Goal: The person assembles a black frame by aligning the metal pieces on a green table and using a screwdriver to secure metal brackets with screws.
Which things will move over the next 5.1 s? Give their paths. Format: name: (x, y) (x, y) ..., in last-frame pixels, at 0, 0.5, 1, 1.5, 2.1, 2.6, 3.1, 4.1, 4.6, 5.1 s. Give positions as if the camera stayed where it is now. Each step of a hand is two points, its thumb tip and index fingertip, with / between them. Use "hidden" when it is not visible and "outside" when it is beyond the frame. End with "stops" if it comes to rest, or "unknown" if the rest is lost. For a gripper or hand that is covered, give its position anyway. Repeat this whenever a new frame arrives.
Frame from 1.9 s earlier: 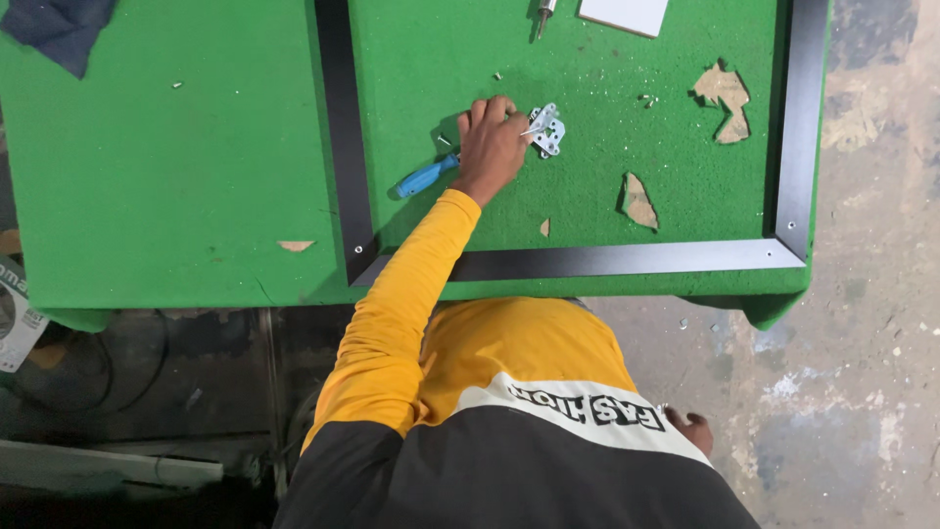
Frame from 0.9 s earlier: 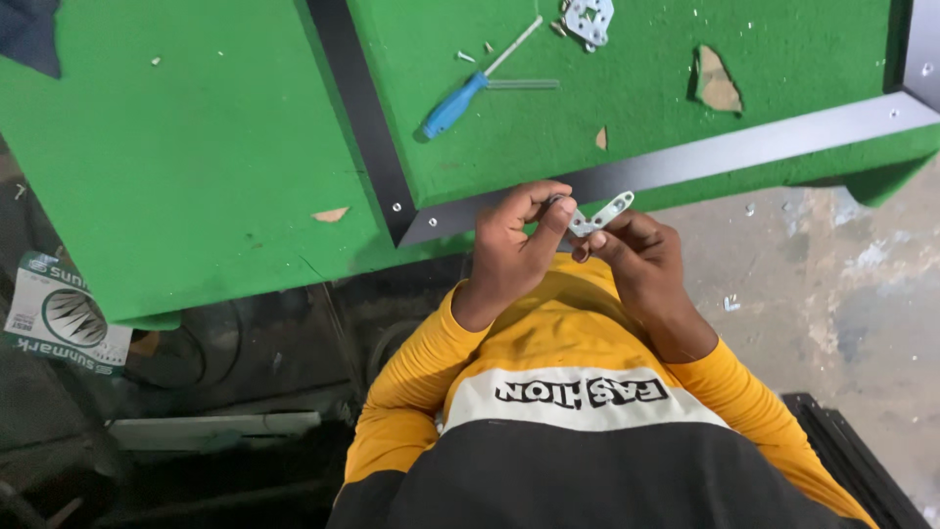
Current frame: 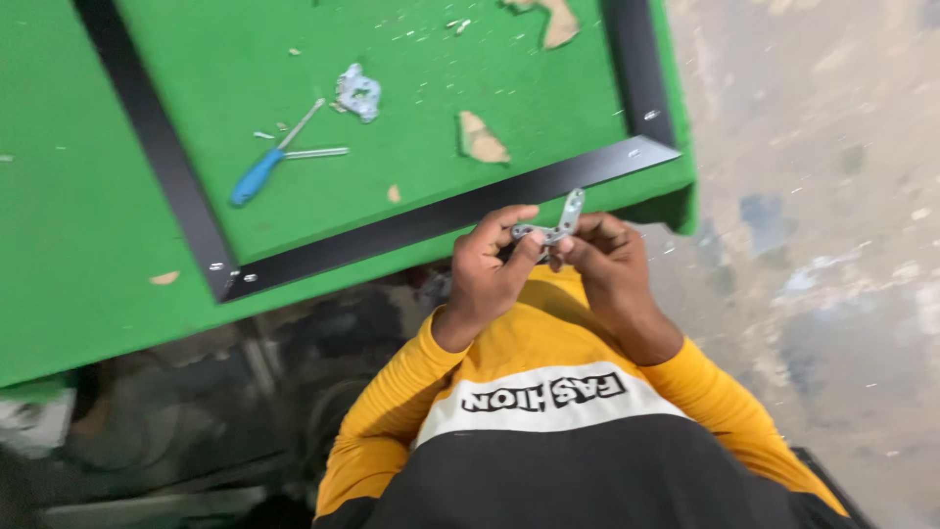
short black frame bar: (455, 215) (461, 219) (463, 224) (469, 230) (472, 231) (485, 236) (493, 226) (486, 234) (462, 244) (558, 215)
L-shaped metal corner bracket: (558, 229) (687, 179) (695, 175) (721, 155) (740, 145) (765, 148) (753, 148) (746, 154) (742, 157) (826, 174)
left hand: (536, 239)/(534, 211) (543, 210)/(508, 164) (532, 227)/(515, 190) (527, 235)/(518, 199) (522, 236)/(516, 199) (518, 242)/(510, 212) (520, 236)/(514, 205) (537, 241)/(524, 201) (554, 251)/(548, 203) (592, 236)/(604, 197)
right hand: (569, 243)/(566, 238) (697, 191)/(703, 186) (691, 190)/(701, 177) (714, 167)/(725, 159) (741, 163)/(760, 131) (762, 168)/(785, 137) (768, 164)/(769, 142) (691, 212)/(754, 158) (678, 215)/(749, 169) (730, 208)/(784, 178)

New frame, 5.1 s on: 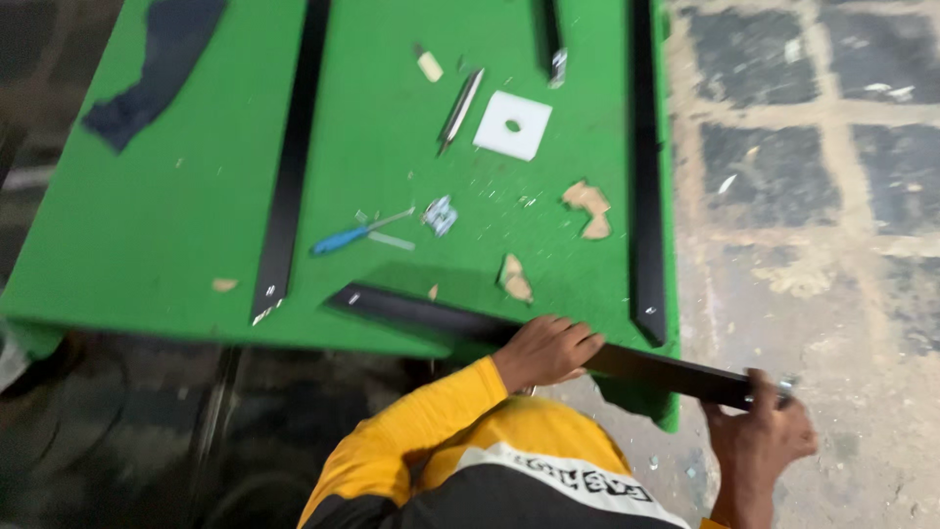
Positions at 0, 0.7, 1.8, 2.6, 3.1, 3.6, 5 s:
short black frame bar: (555, 345) (595, 373) (598, 376) (588, 378) (581, 365) (579, 363) (561, 357)
L-shaped metal corner bracket: (786, 388) (823, 449) (822, 449) (833, 455) (809, 439) (802, 441) (788, 413)
L-shaped metal corner bracket: hidden hidden (447, 211) (376, 229) (377, 300) (376, 301) (370, 291)
left hand: (579, 373)/(597, 341) (434, 205)/(426, 200) (433, 206)/(423, 199) (369, 219)/(370, 213) (361, 286)/(362, 282) (358, 286)/(360, 283) (400, 309)/(362, 277)
right hand: (703, 395)/(751, 380) (732, 433)/(776, 438) (729, 429)/(775, 434) (743, 436)/(784, 437) (734, 423)/(775, 415) (726, 418)/(767, 420) (711, 406)/(758, 401)

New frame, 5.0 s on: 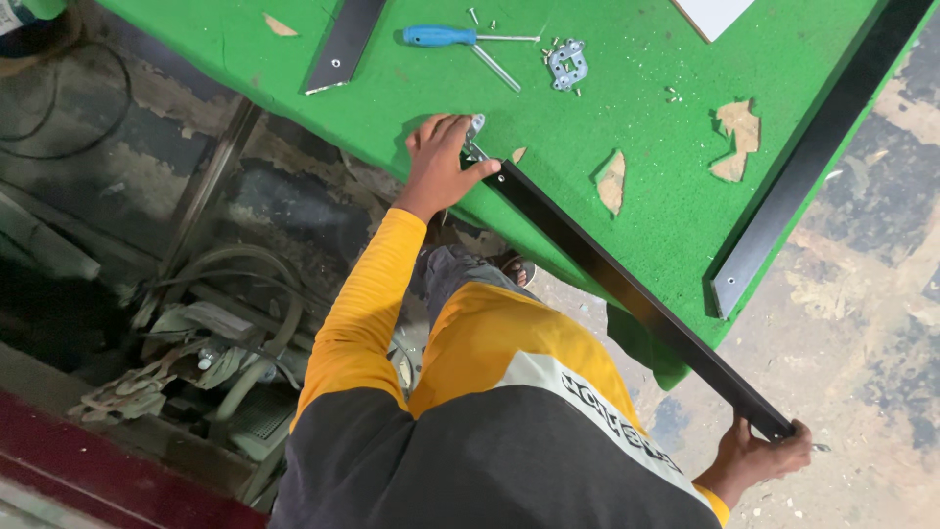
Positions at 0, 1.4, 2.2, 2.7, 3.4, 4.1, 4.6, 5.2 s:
short black frame bar: (634, 298) (552, 274) (558, 264) (523, 244) (535, 241) (545, 240) (530, 236) (521, 230)
long black frame bar: (820, 147) (820, 147) (820, 147) (820, 147) (788, 223) (803, 222) (889, 131) outside
L-shaped metal corner bracket: (818, 448) (788, 384) (772, 358) (739, 346) (733, 328) (744, 328) hidden hidden
L-shaped metal corner bracket: (473, 137) hidden (406, 142) (370, 109) (379, 117) (382, 121) (394, 123) hidden
right hand: (741, 404)/(794, 423) (711, 381)/(771, 368) (689, 358)/(754, 346) (713, 365)/(770, 344) (734, 270)/(783, 283) (743, 276)/(785, 285) (732, 286)/(766, 293) (733, 292)/(769, 299)

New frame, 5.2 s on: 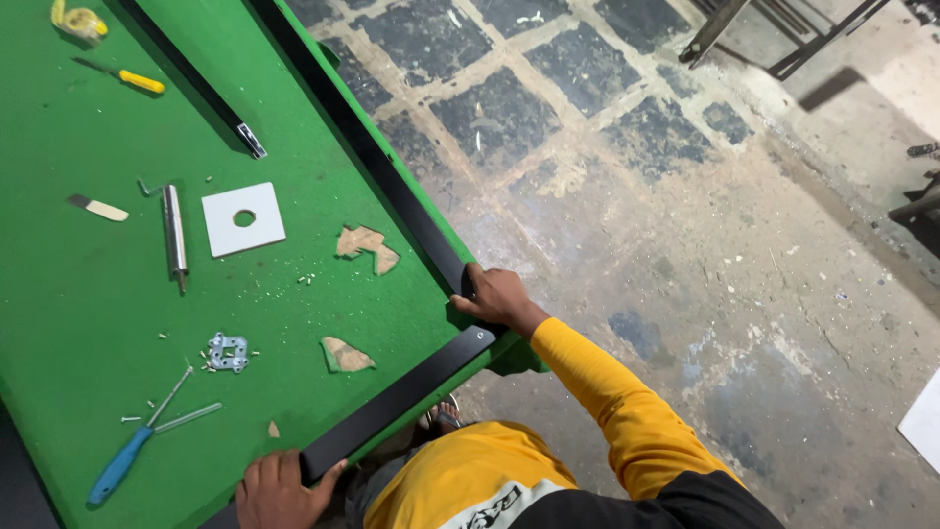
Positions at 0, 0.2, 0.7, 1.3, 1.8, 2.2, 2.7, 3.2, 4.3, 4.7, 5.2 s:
short black frame bar: (316, 457) (308, 458) (283, 440) (262, 426) (249, 447) (252, 435) (257, 429) (263, 430) (260, 435) (280, 423) (282, 438)
long black frame bar: (350, 125) (337, 123) (233, 348) (233, 348) (233, 348) (233, 348) (233, 348) (233, 348) (233, 348) (233, 348) (374, 236)
long black frame bar: (15, 485) (15, 485) (15, 485) outside outside outside outside outside outside outside (31, 518)
L-shaped metal corner bracket: hidden hidden hidden hidden hidden hidden hidden (331, 341) (334, 350) (383, 312) (430, 306)
left hand: (336, 463)/(291, 452) (335, 458)/(287, 449) (131, 481)/(90, 485) (103, 486)/(26, 485) (82, 473)/(22, 469) (84, 466)/(18, 460) (86, 469)/(25, 459) (81, 470)/(9, 475) (97, 476)/(31, 472) (76, 481)/(30, 494) (365, 391)/(342, 365)
right hand: (454, 300)/(474, 275) (448, 300)/(470, 275) (221, 496)/(214, 448) (193, 525)/(174, 484) outside/(175, 494) (190, 527)/(169, 491) (189, 524)/(171, 485) outside/(170, 485) (172, 528)/(166, 483) (229, 456)/(235, 421) (394, 256)/(397, 214)

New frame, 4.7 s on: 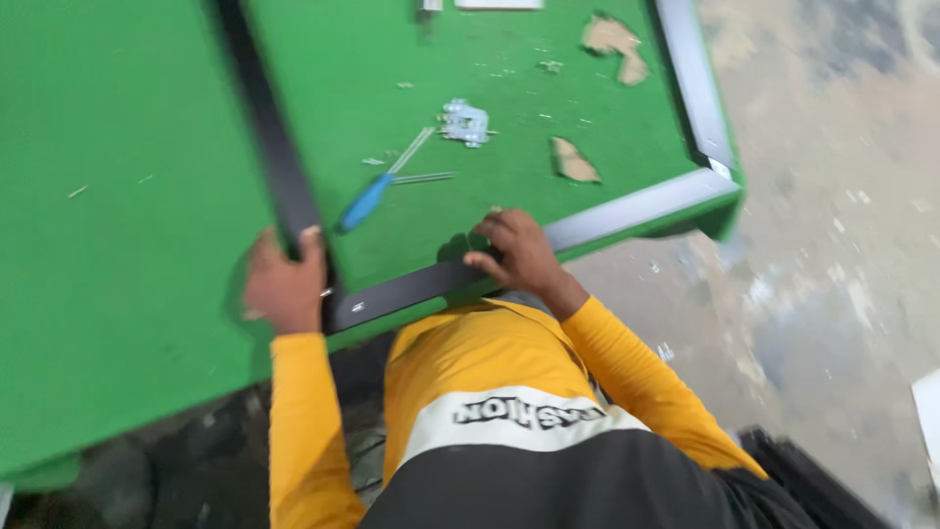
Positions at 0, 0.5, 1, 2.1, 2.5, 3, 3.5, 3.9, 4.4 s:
short black frame bar: (529, 247) (520, 262) (521, 252) (531, 260) (513, 261) (505, 267) (498, 284) (503, 287) (451, 310)
long black frame bar: (690, 73) (684, 70) (670, 92) (642, 107) (625, 62) outside outside outside outside
long black frame bar: (264, 125) (296, 253) (296, 253) (296, 253) (296, 253) (296, 253) (296, 253) (296, 253) (205, 142)
left hand: (315, 232)/(270, 228) (612, 245)/(593, 210) (670, 221)/(644, 194) (732, 198)/(700, 185) (726, 197)/(696, 187) (720, 207)/(697, 195) (635, 234)/(596, 217) (351, 316)/(309, 385) (341, 318)/(297, 383)
right hand: (470, 261)/(480, 228) (658, 102)/(691, 48) (657, 107)/(661, 63) (666, 113)/(667, 76) (662, 114)/(662, 76) (662, 119)/(662, 85) (649, 123)/(653, 92) (492, 136)/(486, 108) (187, 158)/(158, 91)

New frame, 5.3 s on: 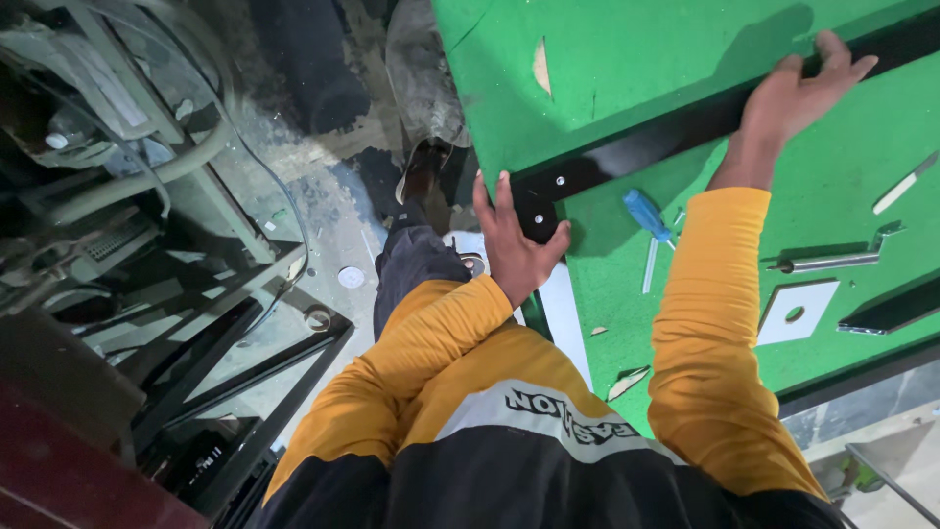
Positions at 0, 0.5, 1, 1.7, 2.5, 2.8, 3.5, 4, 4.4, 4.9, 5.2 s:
short black frame bar: (566, 331) (568, 328) (570, 343) (593, 493) (627, 486) (626, 485) (640, 438) (642, 438) (639, 456) (644, 520) (644, 520)
long black frame bar: (778, 91) (774, 99) (769, 108) (752, 161) stops
bunch of metal brackets: (691, 300) (691, 300) (691, 300) (691, 300) (691, 300) (691, 300) (712, 300) (694, 277) (683, 284) (689, 290) (696, 433)
left hand: (565, 228)/(501, 172) (567, 226)/(502, 171) (566, 234)/(501, 180) (556, 232)/(483, 175) (563, 197)/(495, 142) (563, 209)/(491, 152) (553, 196)/(482, 131) (557, 203)/(485, 133) (555, 207)/(485, 138) (533, 254)/(479, 194) (569, 426)/(565, 389)
right hand: (795, 61)/(876, 50) (803, 68)/(885, 56) (788, 71)/(818, 48) (619, 426)/(639, 421) (624, 468)/(635, 462) (677, 357)/(685, 354) (707, 319)/(710, 320) (693, 294)/(710, 299) (684, 295)/(692, 300) (695, 304)/(696, 307) (696, 455)/(702, 454)

